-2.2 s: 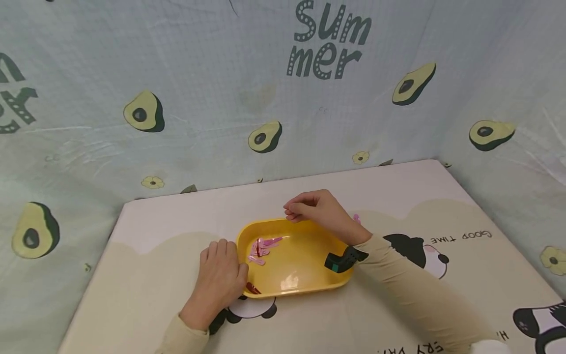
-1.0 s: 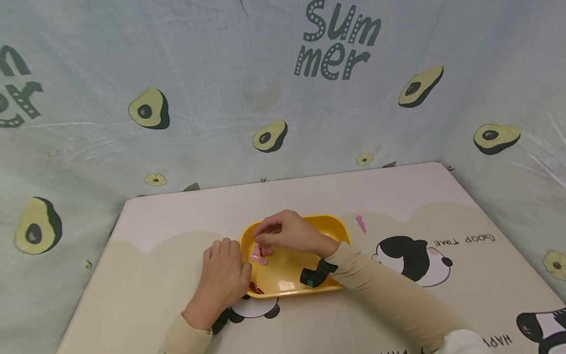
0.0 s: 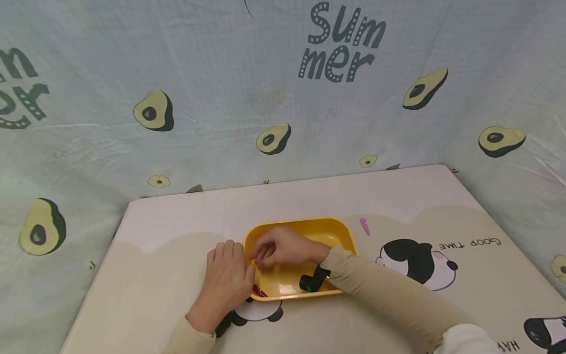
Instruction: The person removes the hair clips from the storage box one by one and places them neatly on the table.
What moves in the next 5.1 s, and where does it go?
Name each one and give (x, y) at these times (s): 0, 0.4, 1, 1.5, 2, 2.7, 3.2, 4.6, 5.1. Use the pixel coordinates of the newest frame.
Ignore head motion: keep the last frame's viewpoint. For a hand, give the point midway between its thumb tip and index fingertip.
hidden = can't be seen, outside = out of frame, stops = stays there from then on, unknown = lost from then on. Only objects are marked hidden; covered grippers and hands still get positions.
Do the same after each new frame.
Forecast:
right hand: (252, 263) (252, 271) (254, 278) (255, 283) (252, 286) (253, 288) (253, 289) (257, 285) (264, 285)

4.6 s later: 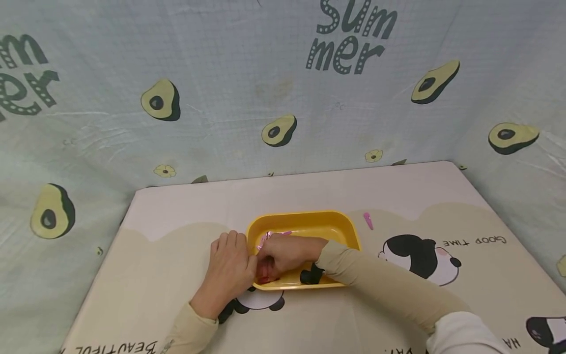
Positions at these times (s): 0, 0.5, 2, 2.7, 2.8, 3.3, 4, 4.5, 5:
red hair clip: (264, 280) (269, 281) (266, 264) (273, 256) (273, 253) (284, 245) (300, 237) (311, 231) (325, 224)
right hand: (260, 277) (267, 277) (264, 265) (269, 256) (271, 254) (281, 246) (296, 238) (306, 232) (322, 224)

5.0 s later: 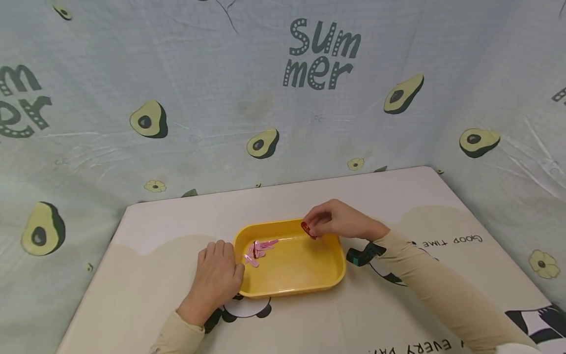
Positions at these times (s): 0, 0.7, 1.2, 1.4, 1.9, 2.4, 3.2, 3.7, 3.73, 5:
red hair clip: (308, 229) (324, 222) (335, 218) (339, 217) (350, 217) (358, 216) (361, 220) stops
right hand: (304, 230) (319, 221) (331, 216) (336, 216) (347, 216) (354, 215) stops

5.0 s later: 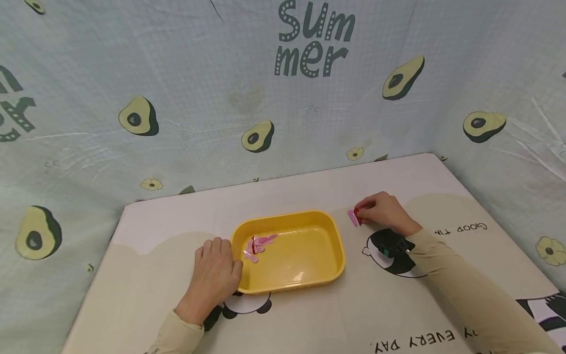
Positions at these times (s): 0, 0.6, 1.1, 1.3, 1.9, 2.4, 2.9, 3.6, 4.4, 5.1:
pink hair clip: (271, 237) (271, 237) (271, 237) (271, 237) (271, 237) (271, 237) (271, 237) (271, 237) (267, 242) (271, 252)
right hand: (353, 211) (355, 209) (355, 198) (346, 193) (311, 197) (282, 206) (261, 225) (260, 233) (258, 242) (261, 252)

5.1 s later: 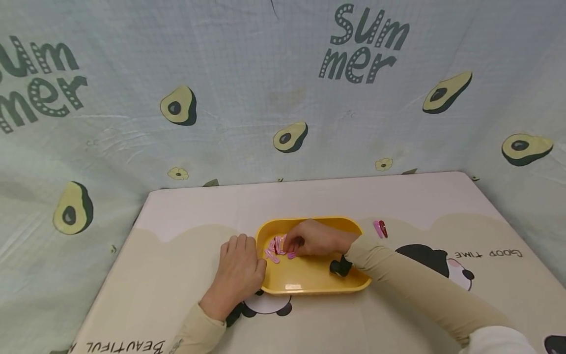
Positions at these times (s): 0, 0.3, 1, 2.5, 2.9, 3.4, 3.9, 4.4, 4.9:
pink hair clip: (292, 255) (293, 255) (294, 255) (328, 230) (342, 225) (358, 220) (375, 221) (388, 221) (392, 222)
right hand: (286, 254) (286, 255) (288, 256) (321, 229) (335, 222) (353, 217) (369, 217) (382, 217) (388, 218)

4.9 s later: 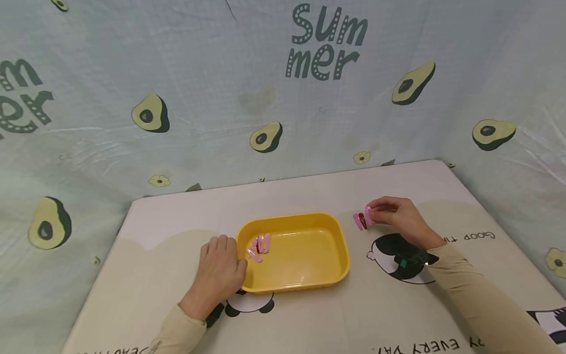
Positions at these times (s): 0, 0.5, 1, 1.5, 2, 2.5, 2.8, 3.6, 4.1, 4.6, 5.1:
right hand: (365, 211) (365, 213) (365, 214) (363, 214) (368, 211) (367, 206) (360, 198) (322, 197) (291, 207) (271, 219) (261, 233)

